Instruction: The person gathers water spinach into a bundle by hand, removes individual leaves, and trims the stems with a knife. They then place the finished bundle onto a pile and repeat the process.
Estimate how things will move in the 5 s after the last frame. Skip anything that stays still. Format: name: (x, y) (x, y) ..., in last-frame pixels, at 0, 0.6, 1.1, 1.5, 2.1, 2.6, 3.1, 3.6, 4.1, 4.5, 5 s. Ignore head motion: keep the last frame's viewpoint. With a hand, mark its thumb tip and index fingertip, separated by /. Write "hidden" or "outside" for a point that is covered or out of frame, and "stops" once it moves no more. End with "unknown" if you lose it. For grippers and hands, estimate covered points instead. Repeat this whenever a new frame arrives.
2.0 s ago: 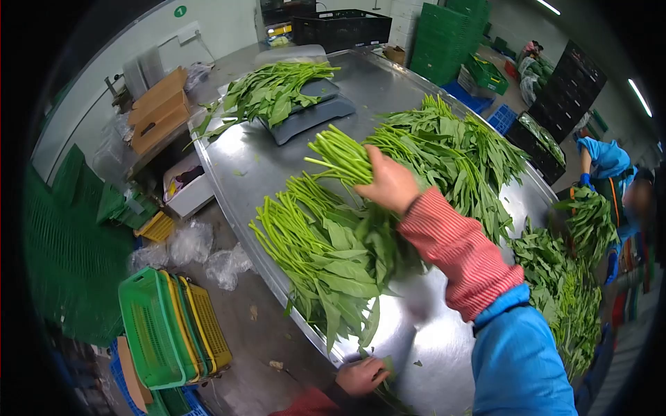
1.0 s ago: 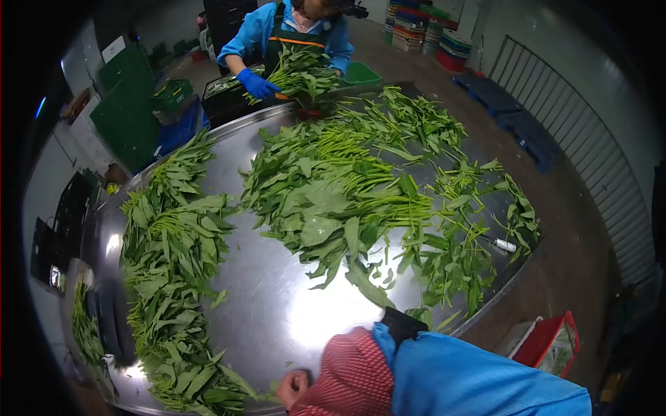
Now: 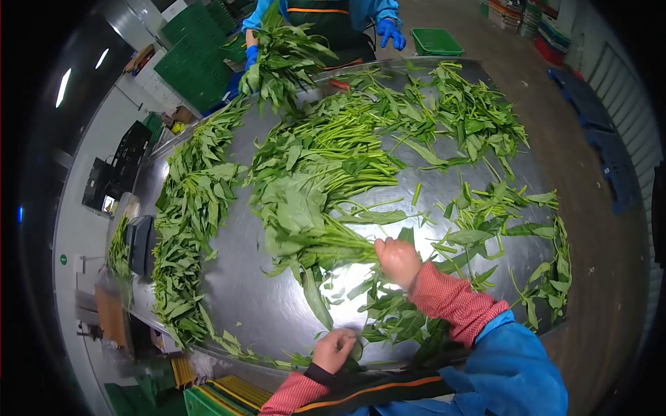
long-stemmed water spinach bundle: (323, 241) (306, 292) (263, 291) (282, 312) (334, 273) (350, 285) (306, 329) (339, 319) (341, 335) (335, 318) (342, 308)
knife with white handle: (494, 308) (494, 308) (494, 308) (494, 308) (494, 308) (494, 308) (494, 308) (494, 309) (483, 314) (473, 319) (459, 325)
left hand: (352, 340)/(351, 336) (331, 293)/(339, 287) (281, 322)/(291, 308) (308, 332)/(316, 330) (349, 333)/(341, 317) (344, 346)/(340, 328) (331, 355)/(346, 346) (363, 327)/(367, 319) (379, 323)/(383, 310) (348, 294)/(353, 276) (337, 269)/(344, 257)
right hand: (386, 257)/(387, 249) (353, 317)/(351, 293) (377, 230)/(386, 229) (373, 293)/(382, 279) (340, 351)/(339, 339) (356, 349)/(349, 350) (350, 371)/(352, 369) (494, 318)/(497, 312) (435, 322)/(438, 320) (444, 317)/(461, 302) (331, 351)/(330, 314)

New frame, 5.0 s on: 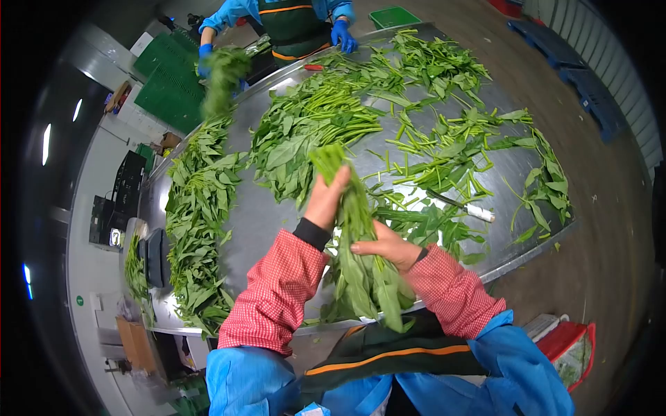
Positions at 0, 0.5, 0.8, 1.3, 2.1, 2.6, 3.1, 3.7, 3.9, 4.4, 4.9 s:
long-stemmed water spinach bundle: (356, 234) (357, 224) (341, 233) (320, 226) (328, 254) (338, 261) (313, 265) (317, 270) (305, 271) (309, 274) (323, 278)
left hand: (341, 168)/(346, 168) (358, 269)/(328, 227) (302, 271)/(297, 236) (286, 270)/(276, 235) (283, 283)/(287, 256) (301, 286)/(301, 259) (313, 299)/(307, 273) (311, 307)/(317, 281) (299, 306)/(306, 284) (304, 312)/(311, 286) (319, 312)/(323, 286)
right hand: (352, 247)/(345, 223) (357, 245)/(351, 227) (392, 242)/(392, 238) (346, 242)/(351, 237) (403, 191)/(406, 184) (423, 170)/(420, 168) (437, 159)/(436, 162) (386, 173)/(386, 184) (445, 146)/(441, 153) (388, 185)/(386, 197) (350, 202)/(352, 201)

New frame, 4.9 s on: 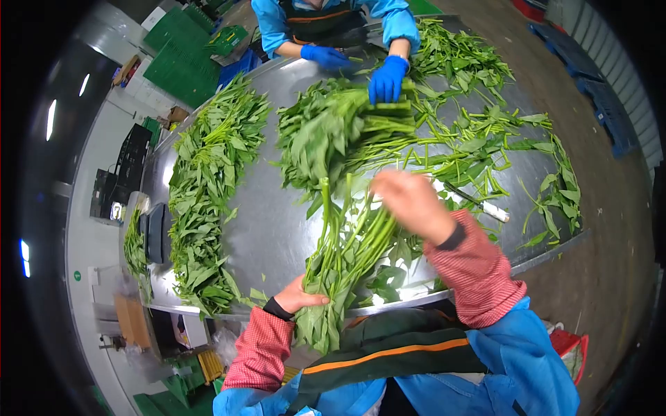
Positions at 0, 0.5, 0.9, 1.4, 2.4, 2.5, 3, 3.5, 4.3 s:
long-stemmed water spinach bundle: (335, 265) (337, 264) (332, 262) (344, 267) (343, 263) (343, 264) (320, 246) (327, 251) (319, 264)
left hand: (328, 301)/(334, 274) (329, 297)/(331, 264) (320, 299)/(323, 268) (332, 301)/(337, 268) (328, 294)/(329, 265) (321, 292)/(327, 259) (301, 287)/(297, 259) (312, 292)/(307, 265) (311, 305)/(319, 275)
right hand: (375, 189)/(377, 187) (378, 228)/(383, 223) (443, 167)/(450, 170) (367, 235)/(370, 217) (359, 245)/(346, 230) (365, 249)/(358, 241) (462, 165)/(451, 168) (400, 203)/(400, 201) (389, 175)/(378, 187)

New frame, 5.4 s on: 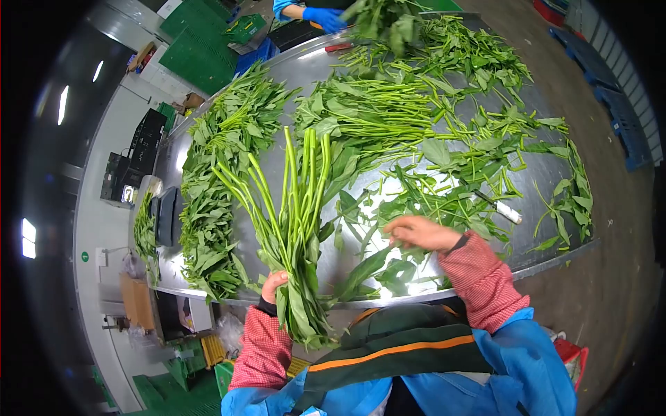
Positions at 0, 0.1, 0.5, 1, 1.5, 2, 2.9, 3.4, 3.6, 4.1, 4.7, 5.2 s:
long-stemmed water spinach bundle: (297, 244) (297, 244) (292, 253) (337, 252) (362, 251) (347, 236) (357, 249) (322, 219) (319, 239) (352, 231) (342, 229) (347, 237)
left hand: (282, 275)/(302, 265) (286, 274)/(304, 269) (282, 281)/(300, 277) (332, 290)/(340, 260) (342, 287)/(341, 250) (336, 273)/(340, 266) (359, 297)/(364, 281) (301, 250)/(338, 254) (309, 264)/(337, 265) (344, 284)/(363, 277) (335, 279)/(345, 273) (361, 281)/(374, 277)
right hand: (390, 234)/(386, 235) (374, 235)/(362, 241) (409, 198)/(405, 204) (393, 208)/(349, 195) (363, 188)/(356, 157) (336, 231)/(332, 212) (313, 240)/(310, 221) (314, 286)/(306, 282) (317, 311)/(313, 288) (383, 261)/(367, 270) (377, 259)/(365, 263) (374, 260)/(378, 280)

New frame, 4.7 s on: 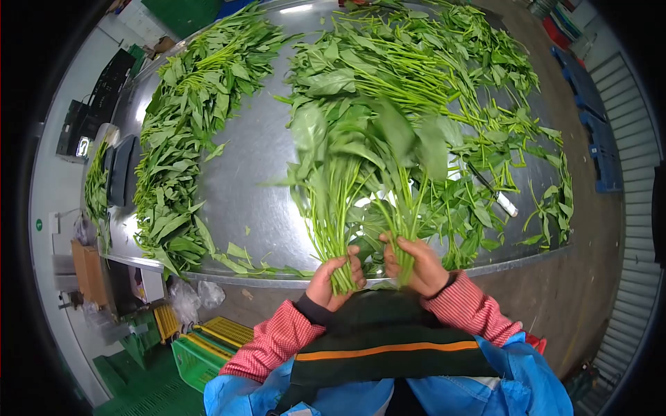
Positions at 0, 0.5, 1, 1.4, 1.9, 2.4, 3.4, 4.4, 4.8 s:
left hand: (345, 258)/(356, 250) (374, 260)/(383, 255) (382, 266)/(388, 252) (380, 258)/(392, 250) (389, 265)/(388, 248) (390, 264)/(388, 246) (391, 266)/(388, 247) (388, 261)/(387, 242) (365, 258)/(381, 246)
right hand: (401, 238)/(385, 241) (385, 237)/(380, 258) (399, 224)/(406, 224) (409, 223)/(414, 219) (421, 204)/(425, 206) (411, 244)/(417, 242) (399, 304)/(409, 298) (424, 264)/(422, 274) (377, 240)/(379, 227)

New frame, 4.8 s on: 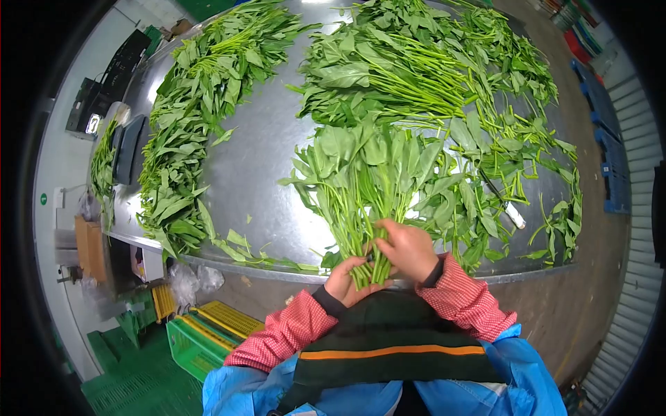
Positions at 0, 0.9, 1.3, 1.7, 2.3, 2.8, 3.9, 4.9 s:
left hand: (365, 258)/(382, 247) (367, 260)/(380, 249) (370, 262)/(382, 252) (365, 257)/(378, 253) (378, 256)/(386, 250) (385, 257)/(388, 253) (382, 259)/(396, 249) (376, 262)/(385, 254)
right hand: (379, 241)/(381, 227) (381, 221)/(387, 218) (361, 213)/(368, 210) (365, 264)/(367, 260) (372, 236)/(381, 232) (360, 231)/(368, 231) (397, 243)/(403, 252) (368, 228)/(378, 226)

